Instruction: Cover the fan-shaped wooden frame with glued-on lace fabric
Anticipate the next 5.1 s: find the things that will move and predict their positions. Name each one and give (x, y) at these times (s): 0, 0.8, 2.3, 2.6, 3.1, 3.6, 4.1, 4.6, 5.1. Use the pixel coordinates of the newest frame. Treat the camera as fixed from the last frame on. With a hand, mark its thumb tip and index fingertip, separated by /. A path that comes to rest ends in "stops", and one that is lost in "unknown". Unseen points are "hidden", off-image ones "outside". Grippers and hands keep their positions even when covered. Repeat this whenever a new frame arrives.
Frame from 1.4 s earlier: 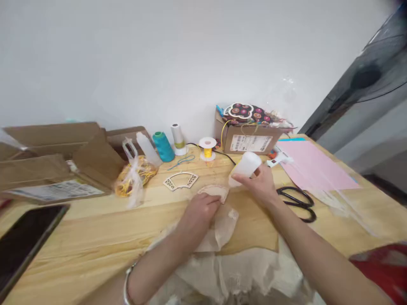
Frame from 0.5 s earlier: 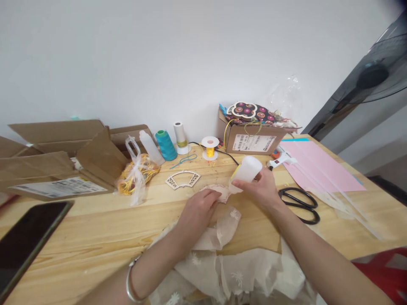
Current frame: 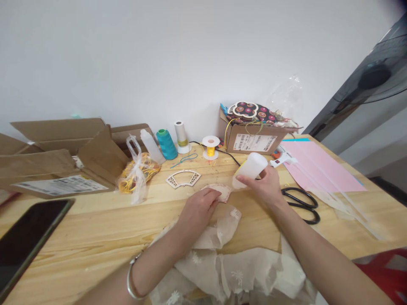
white glue bottle with yellow label: (250, 169) (248, 170) (231, 168) (226, 165) (214, 163) (217, 161) (215, 168) (212, 166) (216, 167)
left hand: (217, 200)/(222, 199) (217, 201)/(222, 199) (233, 229)/(221, 202) (234, 220)/(221, 195) (242, 231)/(222, 198) (241, 229)/(221, 198) stops
right hand: (235, 177)/(242, 169) (234, 178)/(241, 172) (216, 180)/(223, 171) (210, 174)/(219, 167) (200, 172)/(207, 163) (204, 170)/(213, 160) (200, 178)/(209, 168) (201, 178)/(209, 167) (201, 181)/(207, 169)

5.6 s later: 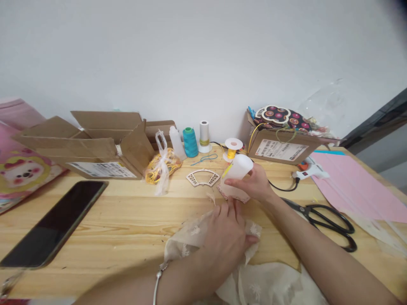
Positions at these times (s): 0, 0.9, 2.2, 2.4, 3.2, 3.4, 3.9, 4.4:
white glue bottle with yellow label: (237, 169) (242, 171) (241, 176) (244, 173) (246, 172) (246, 173) (249, 171) (245, 174)
left hand: (255, 236)/(240, 202) (211, 171)/(215, 174) (217, 175)/(221, 179) (217, 176)/(222, 179) (220, 178)/(227, 185) stops
right hand: (226, 181)/(232, 169) (228, 183)/(235, 174) (230, 191)/(234, 179) (231, 188)/(236, 178) (235, 186)/(239, 176) stops

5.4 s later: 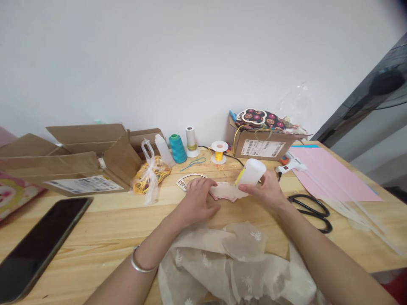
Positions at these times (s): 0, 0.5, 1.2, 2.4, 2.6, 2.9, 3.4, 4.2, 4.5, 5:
white glue bottle with yellow label: (250, 175) (247, 176) (251, 176) (240, 177) (244, 176) (242, 176) (244, 174) (252, 174) (251, 174) (267, 175)
left hand: (217, 203)/(218, 186) (217, 201)/(219, 190) (220, 210)/(219, 190) stops
right hand: (238, 185)/(244, 180) (235, 189)/(240, 179) (236, 189)/(240, 179) (229, 189)/(235, 180) (230, 187)/(235, 178) (227, 188)/(233, 176) (232, 186)/(239, 178) (240, 188)/(245, 181) (240, 187)/(244, 179) (272, 173)/(262, 169)

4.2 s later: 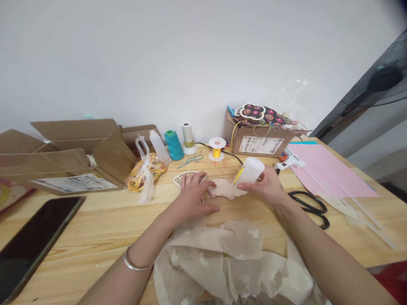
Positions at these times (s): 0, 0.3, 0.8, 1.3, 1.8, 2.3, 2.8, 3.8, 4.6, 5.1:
white glue bottle with yellow label: (249, 172) (248, 172) (263, 172) (269, 158) (270, 162) stops
cream lace fabric: (221, 257) (221, 257) (221, 257) (221, 257) (227, 262) (215, 257) (225, 252) (196, 251) (183, 241) (189, 238)
right hand: (237, 186)/(242, 178) (237, 185)/(241, 177) (270, 170)/(259, 166) (263, 163)/(261, 168) (236, 242)/(233, 233) (258, 211)/(254, 213) (267, 218)/(264, 218) (248, 258)/(237, 247) (267, 238)/(261, 235) (272, 225)/(271, 236)

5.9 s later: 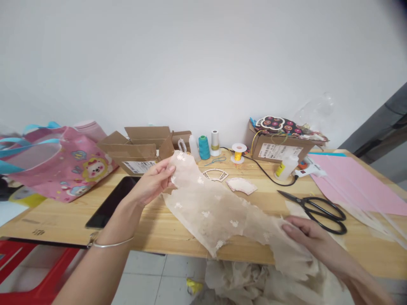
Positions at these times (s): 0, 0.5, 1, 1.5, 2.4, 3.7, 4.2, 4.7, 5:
cream lace fabric: (223, 212) (220, 216) (216, 214) (247, 220) (242, 217) (239, 223) stops
left hand: (177, 168)/(184, 158) (171, 159)/(174, 151) (153, 149)/(153, 139) (243, 200)/(238, 157) (229, 180)/(231, 180) (226, 182)/(223, 183) stops
right hand: (282, 228)/(286, 239) (288, 228)/(279, 226) (281, 222)/(277, 219) (237, 190)/(240, 197) (255, 192)/(255, 196) (256, 191)/(256, 196) (255, 187)/(254, 190) stops

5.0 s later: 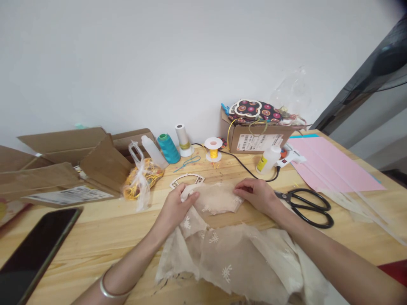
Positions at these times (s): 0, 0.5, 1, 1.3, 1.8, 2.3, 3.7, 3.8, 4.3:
left hand: (198, 192)/(196, 192) (198, 192)/(195, 192) (192, 197)/(187, 182) (191, 200)/(186, 179) (219, 229)/(225, 201) (215, 233)/(218, 204) (231, 221)/(233, 198) (234, 226)/(233, 198) (223, 234)/(221, 198)
right hand: (235, 190)/(234, 192) (235, 191)/(235, 191) (239, 187)/(237, 185) (241, 187)/(238, 184) (249, 186)/(240, 181) (243, 199)/(234, 187) (241, 204)/(233, 187) (239, 210)/(231, 190) (236, 221)/(227, 197)

